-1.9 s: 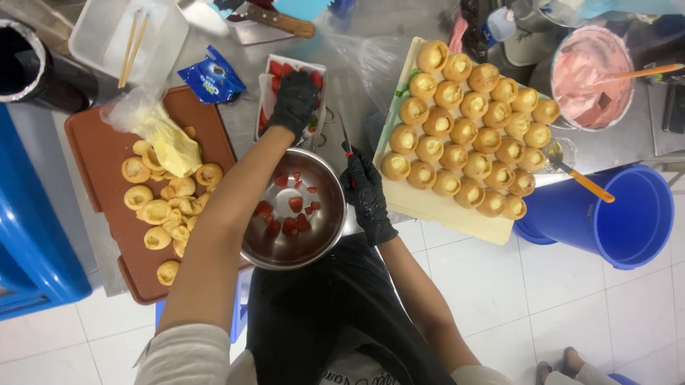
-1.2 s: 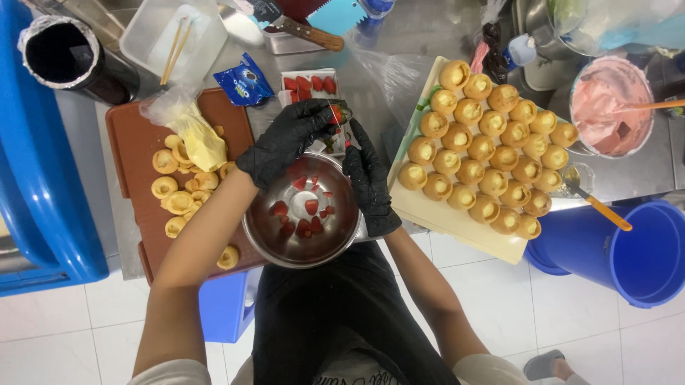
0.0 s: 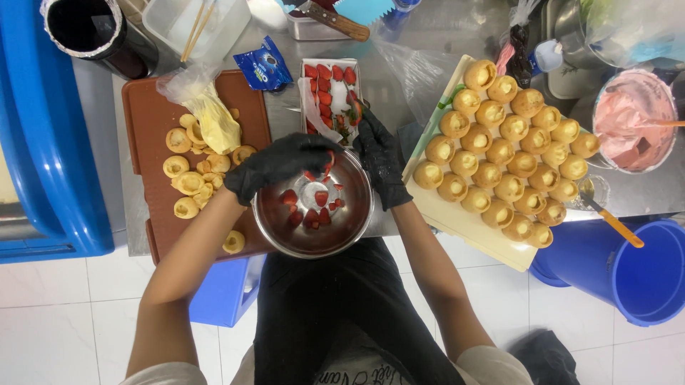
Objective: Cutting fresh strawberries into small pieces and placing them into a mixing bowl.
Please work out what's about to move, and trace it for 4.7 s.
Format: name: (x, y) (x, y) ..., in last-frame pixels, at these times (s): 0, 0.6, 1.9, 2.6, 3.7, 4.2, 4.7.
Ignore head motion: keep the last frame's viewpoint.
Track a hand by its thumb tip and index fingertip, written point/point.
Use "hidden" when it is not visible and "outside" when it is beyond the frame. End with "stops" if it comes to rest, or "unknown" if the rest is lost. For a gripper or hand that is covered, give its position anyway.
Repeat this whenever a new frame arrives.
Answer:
small red-handled knife: (359, 115) (364, 116) (352, 151) (346, 153) (371, 117) (369, 125) (361, 122)
strawberry: hidden hidden hidden hidden hidden (331, 102) (354, 100)
left hand: (327, 156)/(336, 148) (323, 91)/(326, 78) (334, 138)/(336, 117) (320, 141)/(322, 120) (326, 130)/(332, 126) (326, 100)/(328, 91) (343, 102)/(354, 92)
right hand: (362, 127)/(361, 108) (368, 123)/(365, 111) (358, 166)/(362, 135) (352, 167)/(355, 137) (379, 119)/(370, 113) (376, 131)/(370, 127) (366, 132)/(372, 105)

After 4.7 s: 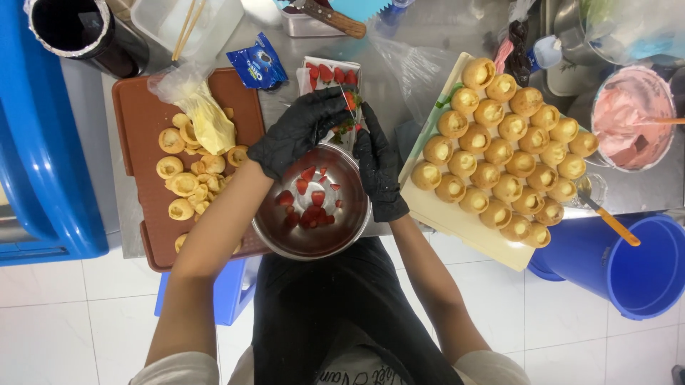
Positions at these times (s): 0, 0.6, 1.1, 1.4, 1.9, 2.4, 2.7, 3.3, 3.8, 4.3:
translucent plastic strip: (304, 82) (304, 82) (304, 82) (304, 82) (304, 82) (308, 96) (365, 58) (374, 87) stops
strawberry: (349, 101) (334, 103) (339, 117) (339, 115) (325, 146) hidden hidden hidden hidden hidden
strawberry: hidden hidden hidden hidden hidden hidden hidden (346, 96) (335, 110) (336, 115)
left hand: (337, 103)/(349, 92) (331, 112)/(340, 99) (338, 125)/(343, 108) (338, 121)/(345, 105) (329, 159)/(336, 136) (323, 114)/(310, 105) (320, 99)/(331, 79) (337, 96)/(348, 87) (334, 118)/(339, 107) (335, 127)/(339, 114)
right hand: (361, 133)/(368, 106) (354, 143)/(364, 112) (356, 140)/(363, 109) (355, 135)/(364, 103) (355, 132)/(359, 106) (356, 120)/(354, 107) (361, 123)/(359, 116) (366, 134)/(371, 108) (354, 146)/(363, 117) (352, 143)/(360, 110)

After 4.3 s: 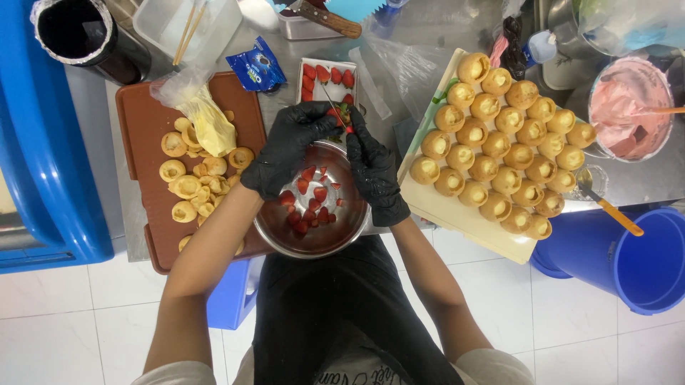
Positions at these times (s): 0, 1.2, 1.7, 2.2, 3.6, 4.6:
small red-handled knife: (346, 125) (362, 114) (368, 122) (350, 130) (345, 133) (352, 130)
strawberry: (333, 112) (312, 135) hidden hidden hidden hidden
strawberry: hidden (322, 115) (329, 112) (331, 99) (326, 114) (331, 149)
left hand: (332, 124)/(335, 111) (318, 154)/(333, 131) (325, 120)/(329, 108) (331, 109)/(338, 97) (327, 127)/(328, 108) (325, 151)/(334, 145)
right hand: (349, 140)/(356, 107) (365, 119)/(360, 108) (372, 132)/(368, 123) (352, 144)/(360, 113) (349, 151)/(351, 123) (349, 145)/(349, 124)

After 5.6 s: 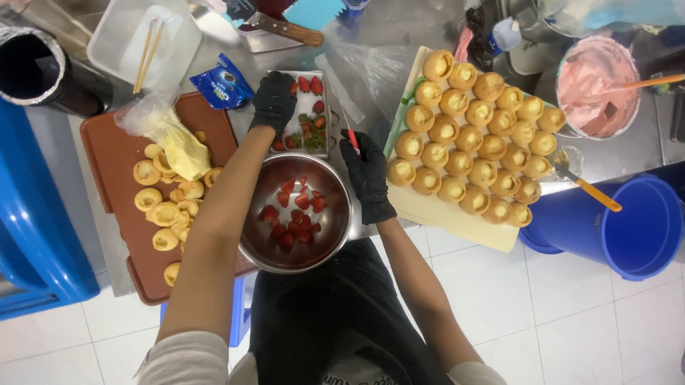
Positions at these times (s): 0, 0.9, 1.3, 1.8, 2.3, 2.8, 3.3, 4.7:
small red-handled knife: (350, 132) (339, 137) (323, 143) (312, 155) (316, 141) (326, 126) (349, 147) (317, 164)
strawberry: hidden (308, 88) (305, 119) (288, 135) (299, 146) (301, 207) hidden hidden
strawberry: hidden hidden (272, 93) (272, 93) (272, 93) (272, 93) hidden (286, 141)
left hand: (296, 96)/(295, 80) (308, 92)/(303, 77) (303, 127)/(314, 118) (284, 145)/(288, 131) (296, 152)/(303, 137) (303, 221)/(315, 207) (287, 91)/(287, 78) (283, 145)/(291, 129)
right hand: (343, 145)/(344, 136) (339, 147)/(339, 133) (329, 159)/(333, 130) (318, 170)/(318, 138) (324, 158)/(326, 125) (331, 129)/(325, 119) (358, 154)/(348, 150) (324, 179)/(324, 148)

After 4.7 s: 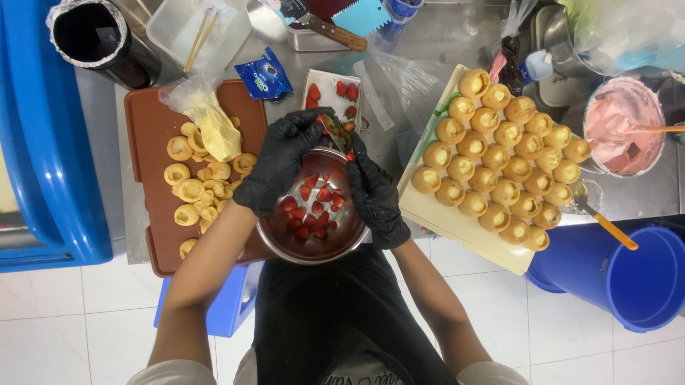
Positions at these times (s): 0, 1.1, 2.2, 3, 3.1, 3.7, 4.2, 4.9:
small red-handled knife: (347, 153) (358, 126) (390, 151) (353, 170) (352, 171) (351, 160) (352, 145) (350, 147)
strawberry: (352, 92) (352, 92) (369, 96) (333, 140) (333, 144) (334, 148) (319, 121) (305, 146)
left hand: (321, 127)/(330, 114) (326, 158)/(329, 142) (362, 95)/(371, 88) (335, 154)/(337, 132) (333, 157)/(336, 136) (335, 160)/(338, 141) (317, 130)/(304, 96) (300, 155)/(302, 134)
right hand: (351, 169)/(356, 138) (363, 132)/(361, 115) (392, 166)/(391, 149) (359, 184)/(364, 155) (358, 184)/(364, 156) (355, 173)/(361, 143) (357, 157)/(362, 128) (359, 160)/(349, 147)

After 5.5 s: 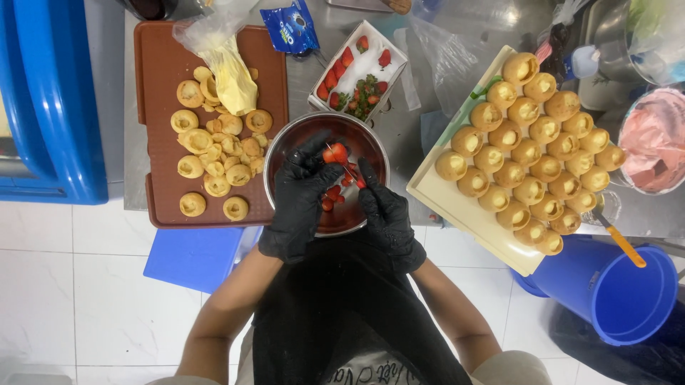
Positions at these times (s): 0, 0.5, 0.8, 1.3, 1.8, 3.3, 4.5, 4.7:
small red-handled knife: (356, 179) (353, 171) (352, 172) (354, 181) (351, 174) (369, 194) (361, 188) (357, 188)
strawberry: (335, 154) (334, 170) (338, 168) (347, 170) (339, 164) (350, 178) (338, 168) (339, 166)
left hand: (335, 166)/(323, 133) (324, 173)/(336, 161) (336, 174)/(336, 159) (341, 180)/(342, 161) (337, 172)/(325, 141) (341, 179)/(350, 169) (337, 177)/(338, 151) (335, 170)/(337, 153)
right hand: (364, 193)/(366, 164) (365, 181)/(355, 159) (362, 184)/(358, 158) (359, 197)/(362, 164) (360, 192)/(361, 160) (379, 209)/(376, 175) (370, 205)/(365, 173) (365, 204)/(363, 171)

